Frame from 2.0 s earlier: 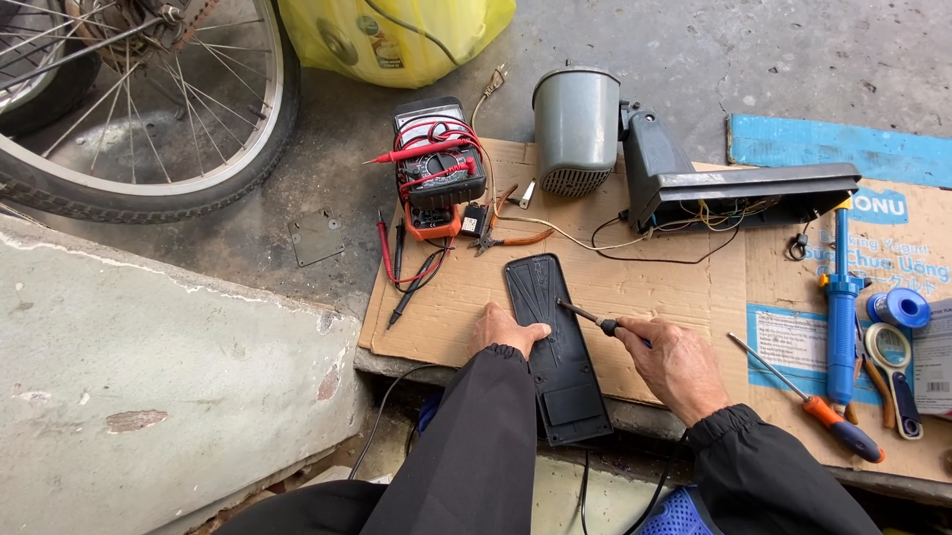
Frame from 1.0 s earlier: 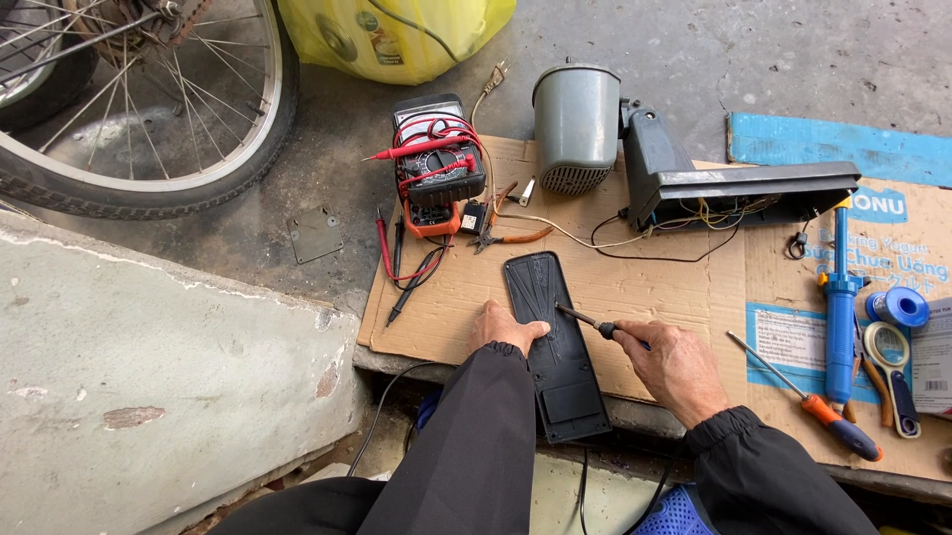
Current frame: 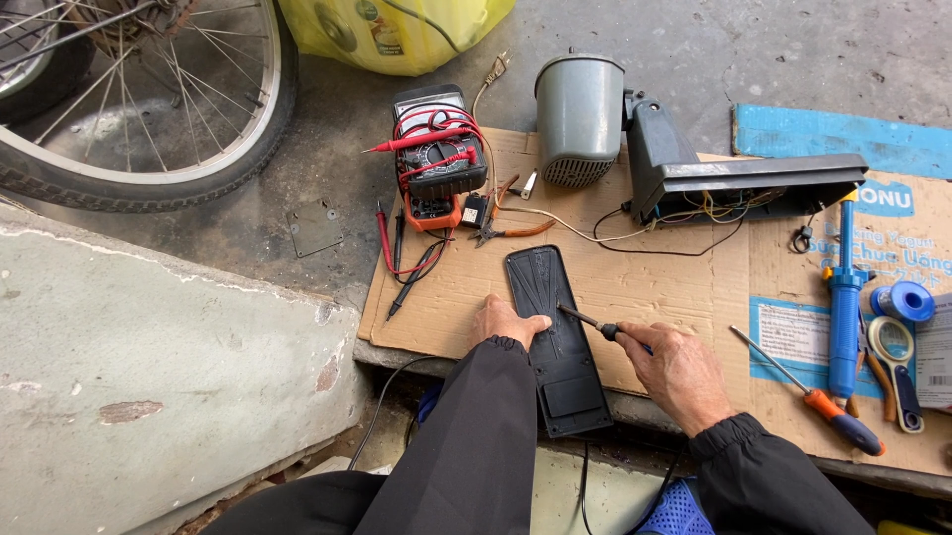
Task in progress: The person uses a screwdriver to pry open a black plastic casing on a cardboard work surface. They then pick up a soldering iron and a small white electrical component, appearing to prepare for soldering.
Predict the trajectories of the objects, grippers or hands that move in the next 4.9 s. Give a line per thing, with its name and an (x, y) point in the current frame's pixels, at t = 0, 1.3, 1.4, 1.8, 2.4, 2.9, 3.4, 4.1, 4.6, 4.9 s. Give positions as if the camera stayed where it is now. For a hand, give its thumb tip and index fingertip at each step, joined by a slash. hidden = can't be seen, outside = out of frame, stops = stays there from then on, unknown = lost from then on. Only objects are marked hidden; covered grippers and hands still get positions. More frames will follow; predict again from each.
soldering iron with dark handle: (611, 331) (612, 345) (612, 332) (599, 321) (601, 322) (605, 329) (600, 316) (602, 318) (602, 314) (615, 314)
right hand: (622, 339)/(618, 327) (623, 354)/(619, 347) (623, 345)/(619, 331) (604, 338)/(601, 316) (609, 333)/(599, 322) (615, 339)/(604, 329) (610, 328)/(601, 320) (612, 329)/(603, 326) (612, 326)/(600, 312) (621, 332)/(618, 306)

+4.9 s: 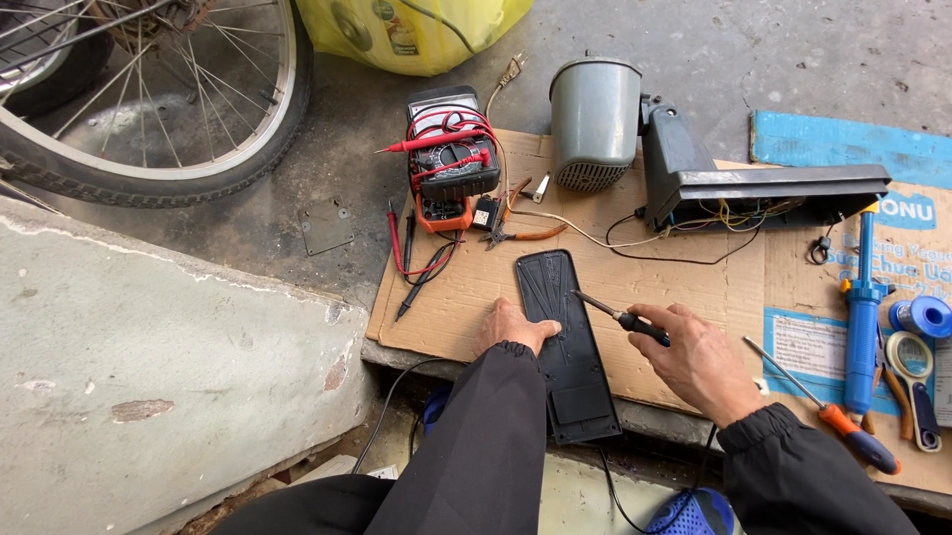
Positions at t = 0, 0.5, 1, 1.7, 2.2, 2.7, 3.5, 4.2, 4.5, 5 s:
right hand: (635, 340)/(632, 313) (616, 332)/(614, 321) (618, 334)/(615, 322) (617, 333)/(615, 321) (621, 335)/(620, 322) (617, 330)/(616, 319) (621, 330)/(620, 320) (624, 330)/(621, 320) (618, 328)/(615, 318) (617, 328)/(616, 318)

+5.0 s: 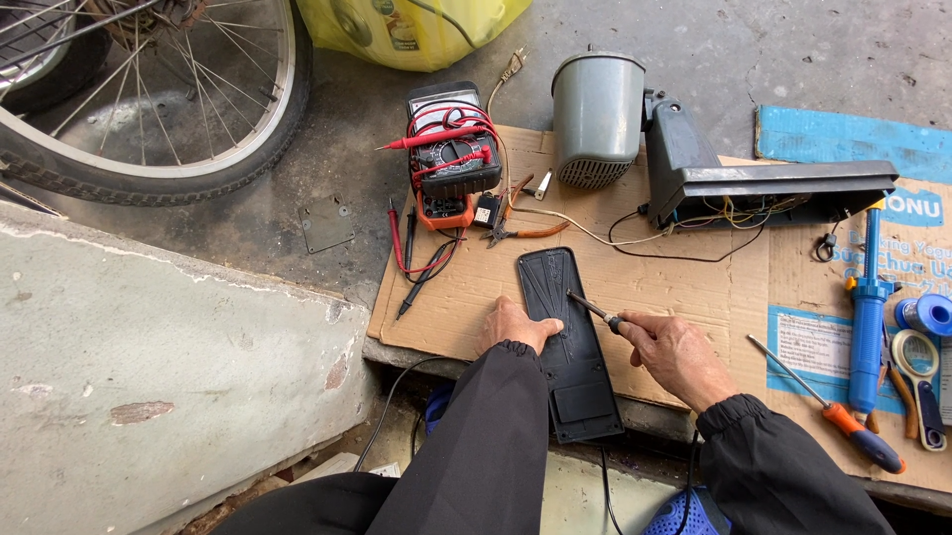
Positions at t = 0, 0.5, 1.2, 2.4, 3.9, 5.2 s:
right hand: (620, 329)/(620, 319) (621, 330)/(620, 319) (628, 332)/(626, 323) (606, 339)/(606, 334) (630, 316)/(624, 309) (631, 331)/(624, 324)

